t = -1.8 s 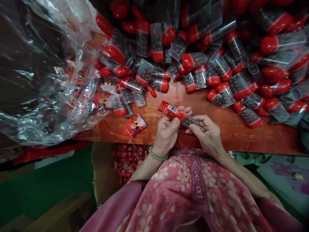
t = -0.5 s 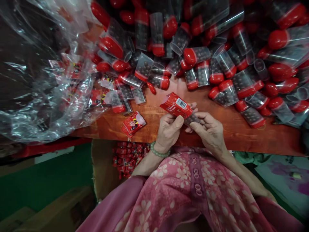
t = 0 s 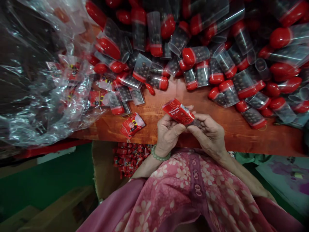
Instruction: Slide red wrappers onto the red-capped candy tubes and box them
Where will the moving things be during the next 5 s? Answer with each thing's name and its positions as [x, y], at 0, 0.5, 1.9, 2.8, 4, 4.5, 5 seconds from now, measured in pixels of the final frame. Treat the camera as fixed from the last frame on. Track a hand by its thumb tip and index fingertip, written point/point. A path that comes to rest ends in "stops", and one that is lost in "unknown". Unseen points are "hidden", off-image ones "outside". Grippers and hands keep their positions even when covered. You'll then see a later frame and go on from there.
red-capped candy tube: [189, 119] [190, 124] [187, 132] [191, 127] hidden hidden hidden
red printed wrapper: [180, 113] [183, 119] [182, 128] [187, 126] hidden hidden hidden
red printed wrapper: [171, 117] [171, 117] [171, 117] [171, 117] [173, 118] [178, 113] [177, 113]
left hand: [185, 123]/[187, 113] [189, 124]/[190, 122] [185, 135]/[190, 131] [196, 135]/[195, 127] [129, 167]/[131, 163] [173, 120]/[181, 114] [179, 118]/[180, 116]
right hand: [186, 128]/[187, 119] [184, 137]/[190, 118] [187, 139]/[195, 140] [191, 137]/[199, 130] [183, 121]/[179, 116] [182, 120]/[177, 117] [215, 102]/[224, 87]

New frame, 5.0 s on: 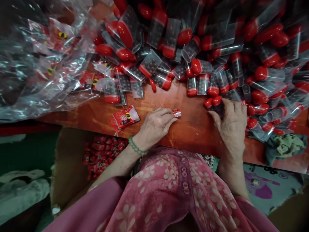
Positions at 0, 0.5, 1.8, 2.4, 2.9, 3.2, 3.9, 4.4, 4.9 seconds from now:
red printed wrapper: [176, 113] [175, 115] [173, 133] [173, 133] [173, 135] [175, 136] [181, 149] [181, 143] [183, 143]
red-capped candy tube: [220, 105] [222, 113] [192, 134] [190, 135] [190, 134] [191, 134] [197, 142] [200, 136] [197, 143]
left hand: [177, 119]/[176, 118] [175, 116]/[173, 119] [181, 135]/[178, 135] [181, 133]/[179, 133] [182, 139]/[182, 140] [186, 142]/[182, 143] [191, 148]/[187, 151] [190, 144]/[186, 146] [192, 145]/[183, 149]
right hand: [209, 111]/[218, 100] [222, 116]/[217, 105] [190, 138]/[182, 131] [187, 137]/[179, 132] [186, 132]/[184, 132] [186, 133]/[184, 132] [192, 137]/[193, 139] [198, 131]/[196, 130] [195, 142]/[193, 142]

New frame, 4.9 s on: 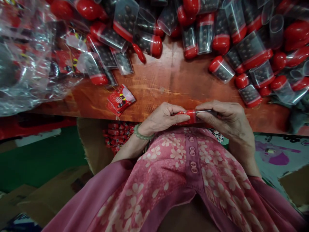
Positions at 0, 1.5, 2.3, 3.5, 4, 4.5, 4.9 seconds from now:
red printed wrapper: [182, 117] [158, 81] [154, 74] [127, 138] hidden hidden hidden
red-capped candy tube: [199, 116] [182, 94] [178, 90] [129, 138] hidden hidden hidden
red-capped candy tube: [222, 69] [222, 69] [222, 69] [222, 69] [219, 68] [216, 70] [214, 71]
stack of red wrappers: [121, 99] [121, 99] [121, 99] [121, 99] [122, 98] [137, 96] [160, 90]
left hand: [194, 119]/[185, 125] [176, 88]/[182, 85] [172, 82]/[177, 83] [137, 146]/[139, 143] [123, 117]/[115, 104] [139, 106]/[134, 93] [161, 100]/[161, 87]
right hand: [197, 115]/[195, 116] [183, 101]/[179, 91] [177, 99]/[177, 89] [167, 137]/[169, 126] [209, 77]/[217, 60] [207, 79]/[214, 60] [206, 77]/[212, 60]

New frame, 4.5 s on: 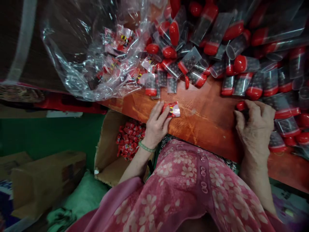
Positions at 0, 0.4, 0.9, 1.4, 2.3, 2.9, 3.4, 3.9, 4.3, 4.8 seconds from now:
red-capped candy tube: [244, 109] [243, 109] [244, 113] [244, 126] [219, 122] [212, 118] [209, 131] [206, 133] [206, 135] [207, 131]
stack of red wrappers: [170, 110] [191, 111] [191, 110] [193, 110] [193, 110] [189, 110] stops
red printed wrapper: hidden hidden hidden hidden hidden [189, 119] [190, 128] [191, 130] [190, 132] [187, 129]
left hand: [170, 119]/[170, 107] [189, 119]/[194, 109] [191, 121]/[193, 115] [196, 120]/[190, 119] [193, 118]/[190, 119] [193, 126]/[189, 123] [196, 132]/[194, 130] [199, 135]/[196, 132] [201, 137]/[198, 135] [199, 132]/[194, 135]
right hand: [234, 113]/[244, 100] [234, 112]/[242, 100] [236, 116]/[242, 103] [252, 120]/[241, 115] [213, 125]/[210, 114] [207, 122]/[204, 111] [206, 137]/[200, 126] [204, 138]/[196, 130] [203, 138]/[194, 131] [205, 134]/[197, 127]

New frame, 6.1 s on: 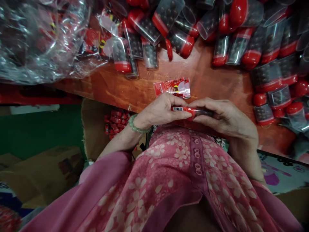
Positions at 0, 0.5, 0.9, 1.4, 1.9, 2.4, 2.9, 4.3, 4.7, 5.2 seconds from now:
red-capped candy tube: [199, 113] [205, 100] [204, 99] [205, 96] [214, 91] [207, 102] [202, 119] hidden hidden hidden
red printed wrapper: [181, 110] [189, 86] [185, 81] [185, 74] [200, 76] [199, 87] [200, 115] hidden hidden hidden
red printed wrapper: hidden hidden hidden hidden [175, 100] [175, 100] [175, 100] [178, 101] [177, 105] [182, 109]
red-capped candy tube: [246, 13] [246, 13] [246, 13] [246, 13] [246, 13] [246, 13] [246, 13] [246, 13] [241, 21] [219, 93]
left hand: [194, 116]/[191, 116] [201, 95]/[196, 105] [201, 86]/[196, 98] [205, 85]/[200, 88] [216, 91]/[204, 106] [215, 99]/[207, 103] [209, 135]/[206, 130] [171, 105]/[179, 102] [173, 108]/[179, 105] [184, 114]/[181, 112]
right hand: [193, 119]/[185, 110] [202, 97]/[198, 92] [201, 106]/[201, 89] [197, 106]/[205, 86] [210, 98]/[215, 84] [198, 116]/[210, 95] [191, 144]/[199, 114] [195, 91]/[193, 88] [240, 27]/[243, 5] [218, 102]/[218, 84]

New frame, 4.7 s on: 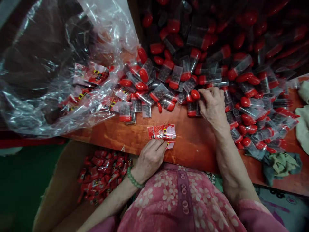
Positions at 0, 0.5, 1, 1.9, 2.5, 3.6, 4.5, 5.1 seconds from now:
red printed wrapper: [167, 144] [171, 149] [177, 157] [175, 158] [174, 160] [188, 169] [199, 175] [196, 171]
red-capped candy tube: [199, 95] [193, 136] [192, 151] [186, 157] [187, 157] [195, 160] [203, 165] [202, 162]
left hand: [164, 146]/[168, 143] [173, 151]/[170, 150] [179, 157]/[176, 155] [180, 160]/[179, 157] [183, 162]/[183, 162] [195, 167]/[187, 167] [204, 173]/[193, 168] [204, 169]/[193, 166]
right hand: [200, 98]/[198, 89] [195, 142]/[193, 130] [193, 155]/[185, 148] [188, 159]/[184, 155] [184, 158]/[180, 156] [191, 157]/[186, 156] [200, 162]/[195, 159] [201, 161]/[197, 157]

